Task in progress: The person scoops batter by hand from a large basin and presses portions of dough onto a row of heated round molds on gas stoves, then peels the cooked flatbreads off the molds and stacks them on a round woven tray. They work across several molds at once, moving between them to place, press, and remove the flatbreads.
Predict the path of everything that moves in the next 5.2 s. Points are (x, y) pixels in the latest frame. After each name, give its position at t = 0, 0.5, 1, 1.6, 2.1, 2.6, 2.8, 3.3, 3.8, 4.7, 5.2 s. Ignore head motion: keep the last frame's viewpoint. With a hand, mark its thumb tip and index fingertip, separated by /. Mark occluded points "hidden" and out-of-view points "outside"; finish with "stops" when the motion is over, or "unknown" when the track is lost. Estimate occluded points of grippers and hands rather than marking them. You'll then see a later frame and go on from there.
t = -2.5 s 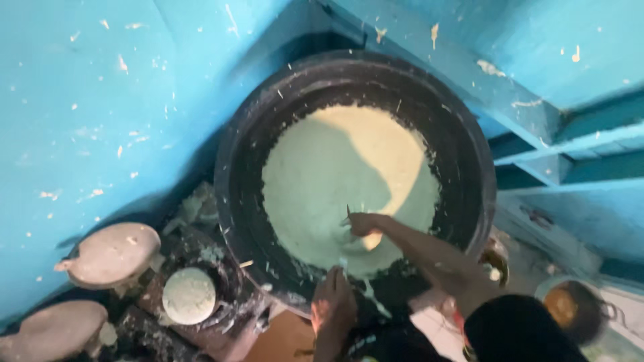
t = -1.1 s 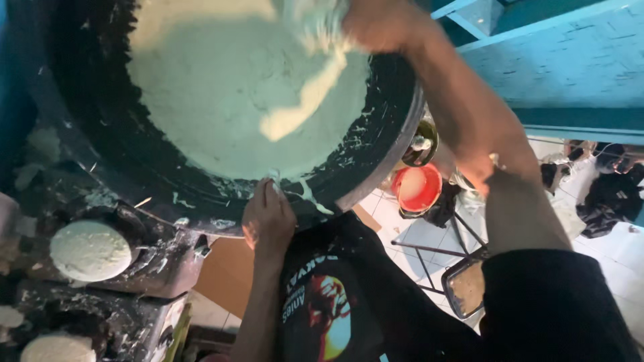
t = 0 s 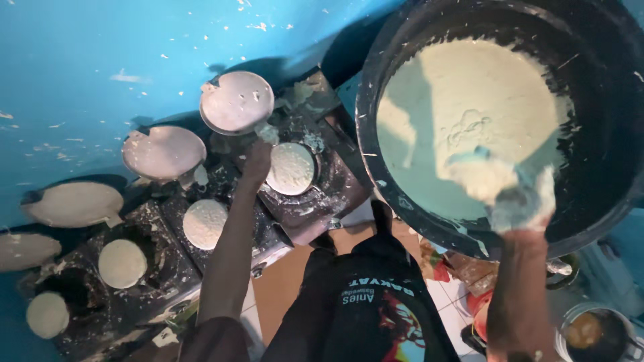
stack of thin round flatbreads: (290, 168) (294, 170) (217, 216) (206, 219) (211, 219) (212, 220) (210, 217) (206, 218) (209, 220) (128, 253) (140, 253)
lump of sticky dough: (495, 183) (452, 237) (398, 192) (285, 170) (302, 157) (291, 156) (283, 178) (314, 133) (315, 135) (206, 203) (220, 215)
left hand: (271, 140)/(276, 137) (289, 153)/(289, 134) (197, 206)/(184, 189) (237, 227)/(214, 219) (239, 239)/(220, 222) (243, 229)/(218, 223) (226, 221)/(216, 220) (224, 218)/(211, 214) (246, 226)/(215, 222) (137, 264)/(124, 252) (149, 277)/(142, 263)
right hand: (556, 170)/(508, 159) (488, 217)/(459, 206) (411, 178)/(381, 174) (274, 192)/(260, 180) (300, 173)/(296, 159) (286, 171)/(288, 156) (276, 184)/(274, 170) (303, 132)/(312, 119) (313, 136)/(308, 136) (202, 223)/(206, 208) (220, 229)/(221, 213)

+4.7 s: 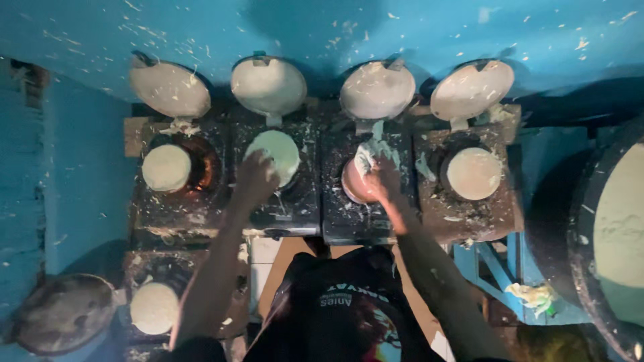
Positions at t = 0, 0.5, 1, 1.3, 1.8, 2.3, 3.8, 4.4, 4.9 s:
stack of thin round flatbreads: (274, 157) (273, 163) (272, 161) (270, 157) (268, 159) (263, 157) (146, 309) (164, 170) (175, 165)
lump of sticky dough: (372, 157) (367, 174) (346, 183) (377, 168) (398, 162) (393, 175) (284, 181) (296, 149) (327, 140)
left hand: (279, 173)/(272, 154) (272, 189)/(271, 173) (297, 187)/(277, 167) (282, 176)/(273, 166) (283, 181)/(271, 169) (267, 170)/(250, 157) (168, 321)/(140, 313) (189, 190)/(170, 178) (184, 156)/(157, 147)
right hand: (357, 173)/(366, 161) (359, 186)/(367, 173) (354, 165)/(367, 153) (366, 164)/(375, 154) (404, 156)/(407, 149) (403, 149)/(389, 157) (287, 180)/(288, 167) (291, 168)/(289, 156) (329, 140)/(329, 133)

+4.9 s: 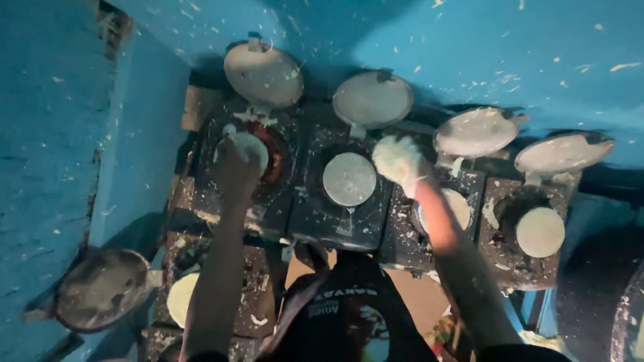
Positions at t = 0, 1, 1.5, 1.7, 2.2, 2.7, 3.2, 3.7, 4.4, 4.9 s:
stack of thin round flatbreads: (247, 154) (158, 269) (193, 295) (193, 296) (190, 294) (195, 292) (198, 295) outside outside outside
lump of sticky dough: (395, 159) (290, 151) (249, 138) (250, 134) (243, 158) (252, 126) (276, 103) (212, 268) (201, 265) (198, 275)
left hand: (260, 147)/(230, 129) (174, 284)/(157, 276) (219, 313)/(209, 302) (229, 310)/(205, 301) (215, 298)/(195, 294) (226, 303)/(204, 295) (233, 307)/(208, 298) outside outside outside
right hand: (398, 160)/(398, 151) (297, 154)/(296, 150) (247, 163)/(246, 147) (260, 163)/(259, 148) (242, 166)/(243, 154) (253, 125)/(254, 117) (279, 101)/(280, 94) (215, 271)/(204, 278) (202, 273)/(187, 255) (193, 288)/(184, 270)

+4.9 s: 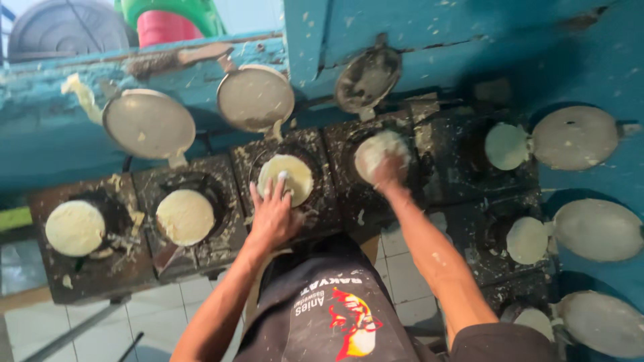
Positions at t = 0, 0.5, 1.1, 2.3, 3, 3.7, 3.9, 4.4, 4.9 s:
stack of thin round flatbreads: (286, 179) (283, 175) (280, 178) (188, 209) (192, 209) (192, 210) (193, 208) (45, 192) (90, 221)
lump of sticky dough: (382, 153) (383, 154) (420, 149) (285, 170) (295, 179) (310, 160) (332, 153) (223, 208) (203, 212)
left hand: (300, 216)/(289, 187) (304, 181)/(290, 179) (309, 194)/(288, 185) (202, 238)/(194, 222) (227, 226)/(202, 216) (228, 232)/(202, 216) (216, 233)/(202, 223) (59, 221)/(43, 203) (95, 258)/(92, 234)
right hand: (373, 153)/(379, 139) (392, 143)/(384, 134) (453, 135)/(429, 129) (271, 185)/(266, 162) (277, 183)/(282, 165) (330, 138)/(313, 141) (341, 143)/(328, 136) (226, 215)/(213, 212) (195, 227)/(198, 205)

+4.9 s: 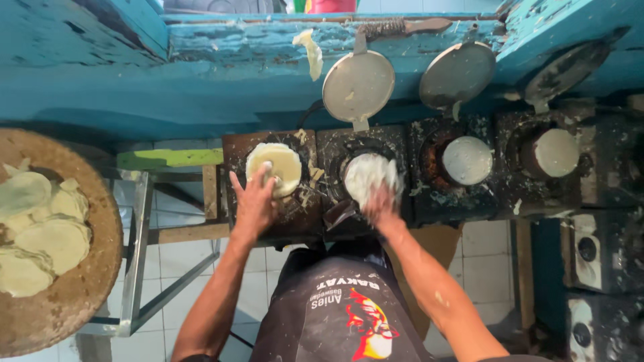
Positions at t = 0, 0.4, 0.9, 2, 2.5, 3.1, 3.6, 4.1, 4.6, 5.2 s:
stack of thin round flatbreads: (274, 169) (275, 169) (274, 166) (253, 151) outside (16, 196) (22, 201) (13, 199) stops
lump of sticky dough: (370, 177) (361, 183) (347, 172) (380, 195) (290, 229) (309, 239) (280, 231) (286, 175) (288, 175) (278, 171)
left hand: (273, 204)/(274, 181) (289, 208)/(276, 179) (282, 195)/(273, 180) (243, 166)/(243, 159) outside outside (74, 212)/(49, 191) (206, 188)/(232, 180) (217, 182)/(239, 175) (221, 190)/(238, 178)
right hand: (360, 191)/(365, 170) (336, 196)/(344, 174) (332, 183)/(335, 163) (404, 167)/(370, 169) (308, 201)/(278, 208) (322, 215)/(306, 213) (275, 227)/(283, 203) (267, 186)/(274, 172) (274, 178)/(281, 163) (267, 186)/(274, 168)

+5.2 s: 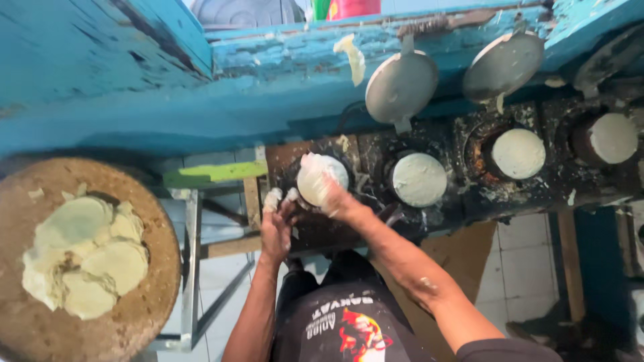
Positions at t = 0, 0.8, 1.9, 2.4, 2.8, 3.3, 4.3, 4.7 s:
lump of sticky dough: (319, 178) (540, 300) hidden hidden hidden hidden hidden hidden
left hand: (267, 201)/(280, 188) (402, 288)/(407, 273) outside outside outside outside outside outside
right hand: (310, 194)/(314, 176) (560, 307)/(518, 295) outside outside outside outside outside outside

